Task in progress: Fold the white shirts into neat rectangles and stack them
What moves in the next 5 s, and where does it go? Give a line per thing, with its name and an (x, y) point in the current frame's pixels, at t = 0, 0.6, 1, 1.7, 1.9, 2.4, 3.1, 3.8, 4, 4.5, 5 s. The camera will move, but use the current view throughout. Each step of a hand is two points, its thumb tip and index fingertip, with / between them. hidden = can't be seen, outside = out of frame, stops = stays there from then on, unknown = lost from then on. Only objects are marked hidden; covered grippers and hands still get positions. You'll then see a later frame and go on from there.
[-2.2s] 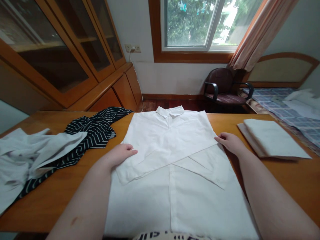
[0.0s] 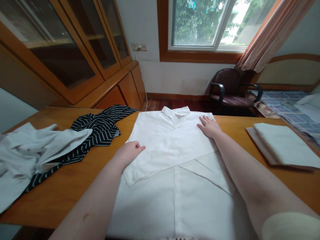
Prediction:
right hand: (197, 124)/(200, 117) (206, 119)/(211, 115) (186, 137)/(185, 128) (228, 125)/(226, 124) (234, 134)/(230, 137) (227, 141)/(229, 145) (228, 145)/(227, 142) (232, 148)/(229, 144) (231, 145)/(228, 143) (228, 142)/(233, 148) (227, 139)/(229, 146)

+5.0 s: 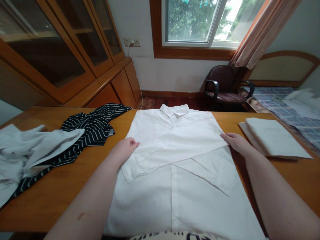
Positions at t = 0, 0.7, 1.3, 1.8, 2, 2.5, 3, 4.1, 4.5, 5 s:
left hand: (139, 143)/(135, 148) (132, 149)/(134, 145) (146, 154)/(148, 145) (148, 164)/(156, 152) (147, 158)/(149, 159) (143, 160)/(145, 161) (149, 157)/(150, 154) (139, 142)/(137, 142) stops
right hand: (220, 134)/(222, 141) (223, 138)/(221, 140) (220, 134)/(221, 139) (224, 132)/(222, 136) (222, 133)/(225, 139) (223, 131)/(222, 136) (219, 131)/(218, 135) unknown

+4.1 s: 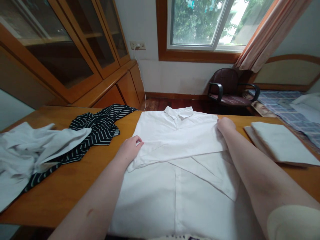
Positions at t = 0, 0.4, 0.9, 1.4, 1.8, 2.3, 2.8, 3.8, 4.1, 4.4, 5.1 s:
white collared long-sleeve shirt: (179, 169) (179, 168) (179, 168) (179, 169) (178, 166) (175, 164) stops
left hand: (143, 142)/(141, 143) (143, 142)/(141, 144) (143, 141)/(140, 144) (143, 141)/(140, 144) (141, 141)/(139, 141) (215, 139)/(212, 137) (216, 134)/(220, 134) (225, 142)/(223, 136) (226, 145)/(224, 136) (226, 145)/(224, 135) (225, 146)/(224, 140)

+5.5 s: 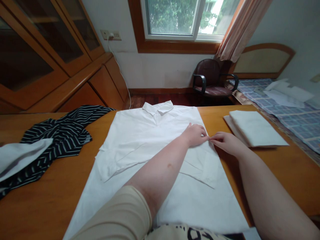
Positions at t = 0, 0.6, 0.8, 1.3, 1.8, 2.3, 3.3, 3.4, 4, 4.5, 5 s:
left hand: (209, 138)/(207, 140) (204, 136)/(210, 133) (206, 138)/(206, 129) (206, 138)/(203, 126) (198, 131)/(201, 123) (202, 130)/(205, 127) (205, 136)/(205, 134) (207, 135)/(206, 133) (209, 134)/(201, 123) (212, 134)/(204, 125) (208, 138)/(209, 140)
right hand: (212, 140)/(210, 143) (214, 140)/(209, 139) (213, 141)/(208, 140) (211, 142)/(207, 144) (205, 133)/(206, 129) (215, 131)/(213, 134) (206, 135)/(206, 134) (207, 134)/(206, 134) (209, 136)/(206, 132) (210, 136)/(207, 136) (214, 140)/(214, 140)

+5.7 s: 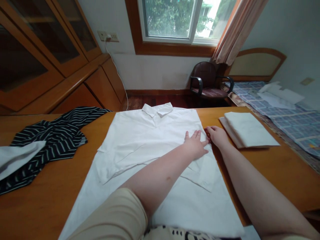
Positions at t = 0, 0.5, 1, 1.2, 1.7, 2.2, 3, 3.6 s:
left hand: (209, 150)/(209, 140) (209, 148)/(207, 145) (210, 149)/(213, 144) (210, 149)/(214, 143) (198, 132)/(197, 128) (204, 135)/(198, 130) (211, 150)/(209, 141) (209, 153)/(212, 141)
right hand: (206, 127)/(205, 130) (196, 114)/(198, 114) unknown

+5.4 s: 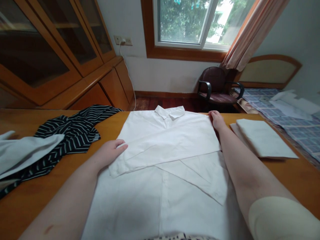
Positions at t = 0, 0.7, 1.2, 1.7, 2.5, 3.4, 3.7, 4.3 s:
left hand: (128, 146)/(125, 150) (129, 147)/(127, 147) (127, 147)/(125, 147) (126, 146)/(122, 152) stops
right hand: (212, 113)/(209, 112) (210, 114)/(206, 117) (205, 121)/(206, 118) (206, 117)/(209, 117) (207, 118)/(206, 118) (208, 116)/(207, 114) (207, 119)/(209, 122) (212, 130)/(211, 131)

